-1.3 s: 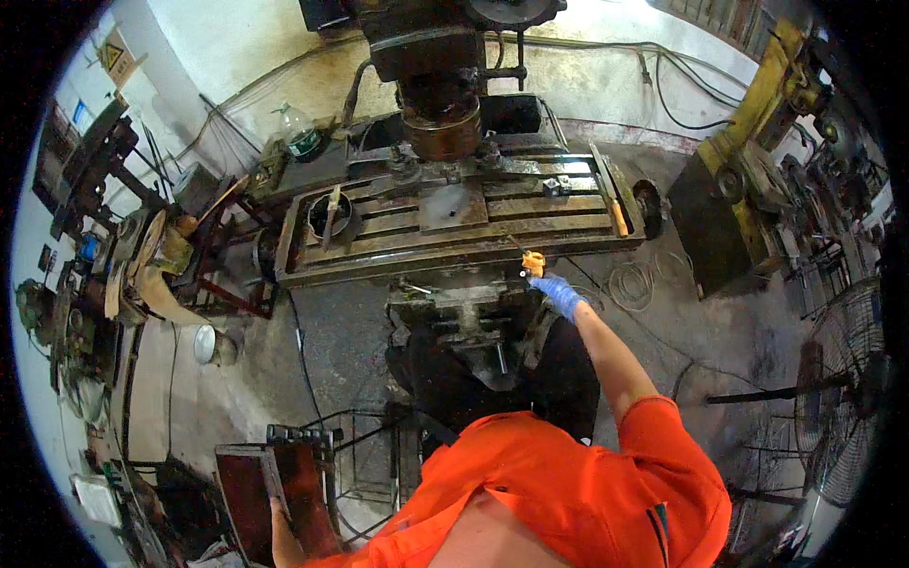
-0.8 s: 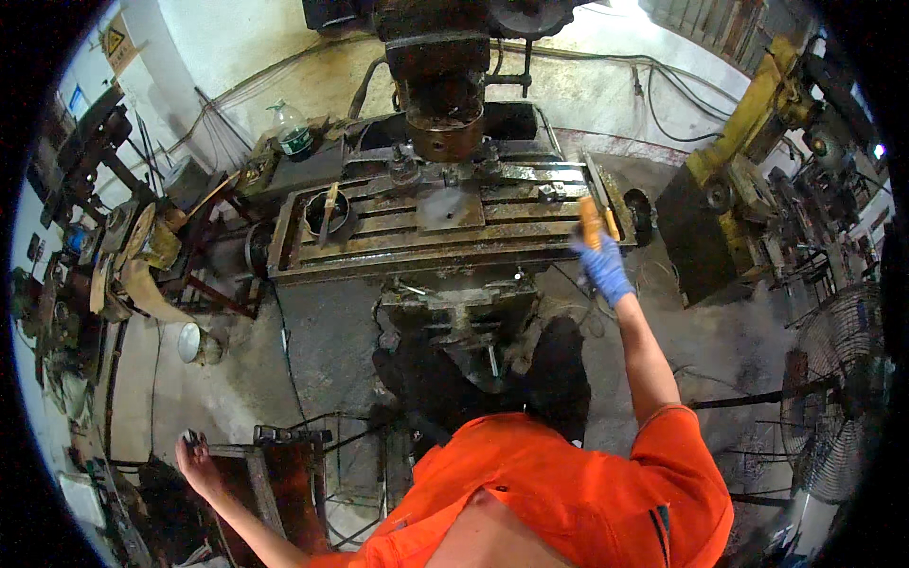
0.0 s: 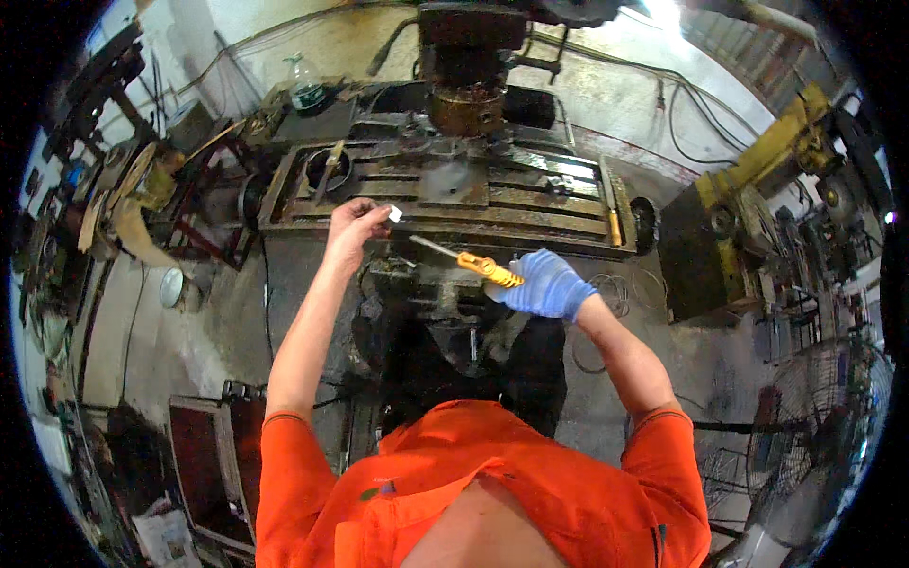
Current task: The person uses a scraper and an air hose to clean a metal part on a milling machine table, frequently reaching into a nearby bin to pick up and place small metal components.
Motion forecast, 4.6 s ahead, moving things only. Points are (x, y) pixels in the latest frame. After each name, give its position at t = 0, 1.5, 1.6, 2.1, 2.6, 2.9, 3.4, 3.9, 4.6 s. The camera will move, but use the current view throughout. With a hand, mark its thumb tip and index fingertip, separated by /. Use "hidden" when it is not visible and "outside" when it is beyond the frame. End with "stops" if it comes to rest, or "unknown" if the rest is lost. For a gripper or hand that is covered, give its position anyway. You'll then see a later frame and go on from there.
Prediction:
yellow air blow gun: (483, 267) (524, 256) stops
wooden-handled brush: (330, 168) (330, 168) (330, 168) (330, 168) (330, 168) (333, 166) (392, 164) (439, 152) (439, 165)
milling machine feed lever: (753, 14) (753, 14) (753, 14) (708, 112) (695, 108) (701, 112) (706, 111) (693, 120) (677, 130)
small metal block: (392, 214) (460, 150) (457, 151) (455, 153) (449, 152) (463, 153) stops
left hand: (385, 207)/(381, 212) (458, 161)/(447, 148) (457, 161)/(445, 147) (456, 162)/(441, 158) (452, 160)/(440, 154) (332, 183)/(323, 156) (369, 177)/(369, 174) (431, 160)/(430, 157) (416, 176)/(420, 170)
right hand: (494, 286)/(522, 284) (660, 221)/(662, 214) (717, 159)/(718, 148) (767, 163)/(748, 142) (760, 178)/(730, 163) (762, 177)/(733, 160) (766, 180)/(740, 152) (752, 184)/(722, 164) (725, 196)/(702, 172)

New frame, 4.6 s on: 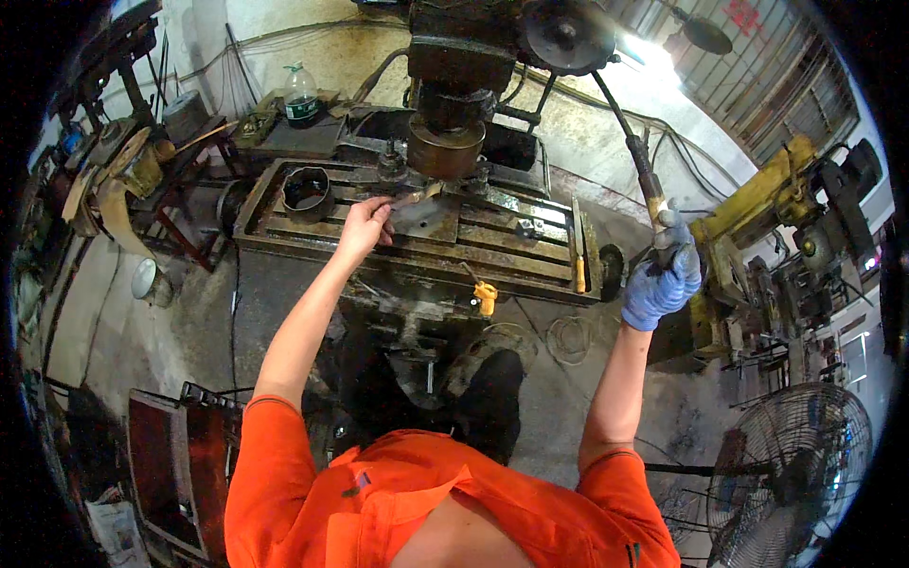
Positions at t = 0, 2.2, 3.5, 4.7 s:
yellow air blow gun: (486, 295) (486, 295) (478, 267) (369, 362)
wooden-handled brush: (412, 197) (397, 186) (311, 190) (311, 190)
milling machine feed lever: (649, 182) hidden (736, 51) (736, 51)
left hand: (388, 207)/(393, 201) (376, 197)/(377, 187) (248, 309)/(250, 299) (292, 319)/(303, 314)
right hand: (688, 250)/(668, 225) (794, 98)/(815, 90) (479, 290)/(503, 273) (393, 387)/(412, 378)

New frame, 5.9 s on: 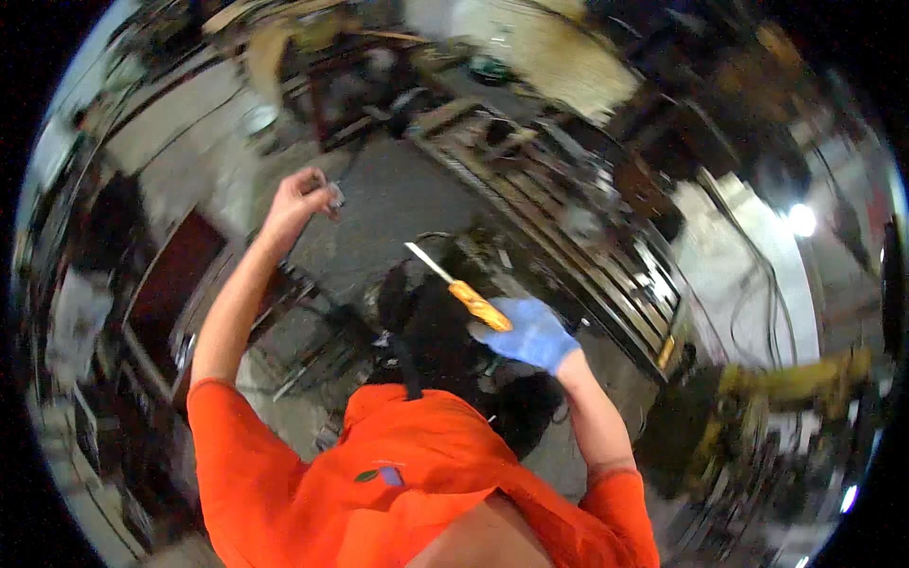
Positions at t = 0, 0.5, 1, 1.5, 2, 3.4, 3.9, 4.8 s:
yellow air blow gun: (474, 302) (633, 314) (587, 322) stops
milling machine feed lever: (865, 258) (865, 258) (865, 258) (865, 258) (843, 302) (791, 309) (784, 312) (761, 315)
small metal block: (331, 196) (578, 224) (589, 215) (604, 207) (603, 207) (599, 210) (607, 213) hidden
left hand: (330, 193)/(324, 193) (569, 231)/(570, 219) (578, 222)/(584, 213) (594, 213)/(589, 195) (598, 214)/(589, 199) (593, 214)/(580, 204) (553, 202)/(556, 188) (414, 159)/(414, 148)
right hand: (478, 329)/(491, 320) (611, 332)/(615, 337) (577, 329)/(583, 328) (665, 360)/(669, 356) (865, 360)/(868, 337) (803, 372)/(792, 355) (793, 378)/(780, 357) (765, 375)/(750, 362)

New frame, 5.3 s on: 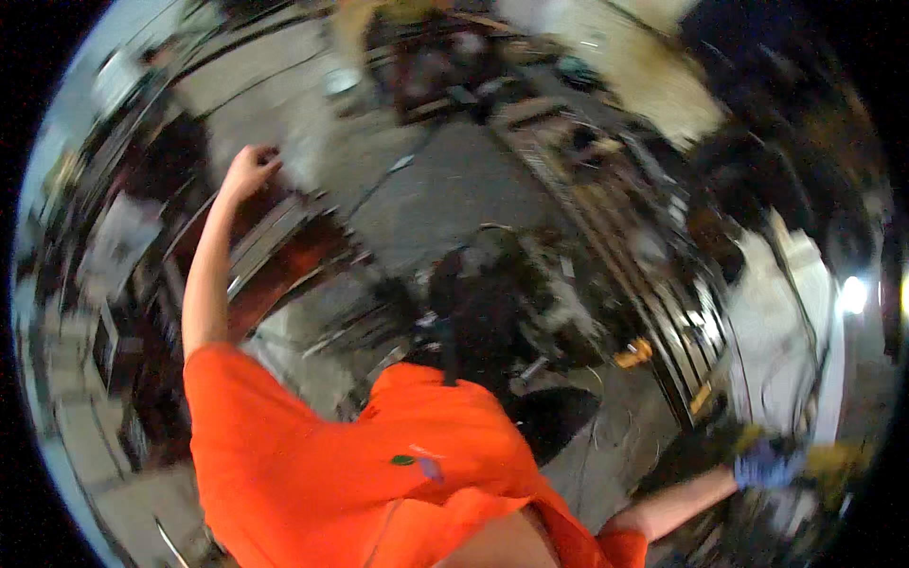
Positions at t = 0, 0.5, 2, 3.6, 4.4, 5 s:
yellow air blow gun: (635, 352) (635, 352) (678, 342) (635, 347) stops
small metal block: hidden hidden (388, 138) (652, 238) (667, 230) (664, 233)
left hand: (279, 165)/(277, 155) (218, 272)/(215, 263) (376, 128)/(376, 126) (644, 240)/(652, 232) (663, 239)/(655, 217) (660, 239)/(652, 225)
right hand: (793, 449)/(803, 439) (825, 439)/(827, 441) (655, 350)/(674, 351) (618, 354)/(622, 361) (828, 403)/(839, 396) (827, 460)/(822, 430)

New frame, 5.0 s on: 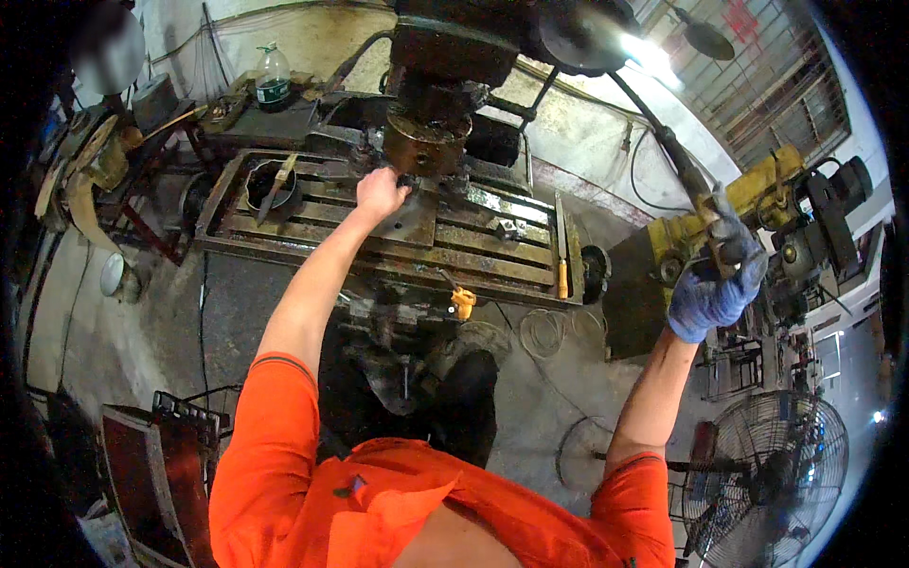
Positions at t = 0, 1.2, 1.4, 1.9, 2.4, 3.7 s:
wooden-handled brush: (277, 185) (366, 182) (389, 177) (394, 185) (407, 197) (402, 189)
milling machine feed lever: (690, 175) (683, 186) (684, 183) (668, 194) (652, 194) (705, 184)
left hand: (408, 189)/(393, 183) (341, 187)/(341, 182) (372, 179)/(370, 173) (375, 192)/(374, 186) (380, 206)/(383, 198) (380, 200)/(378, 193)
right hand: (754, 260)/(719, 234) (732, 249)/(708, 219) (742, 256)/(709, 225) (721, 266)/(690, 232) (698, 272)/(669, 240) (734, 240)/(742, 220)

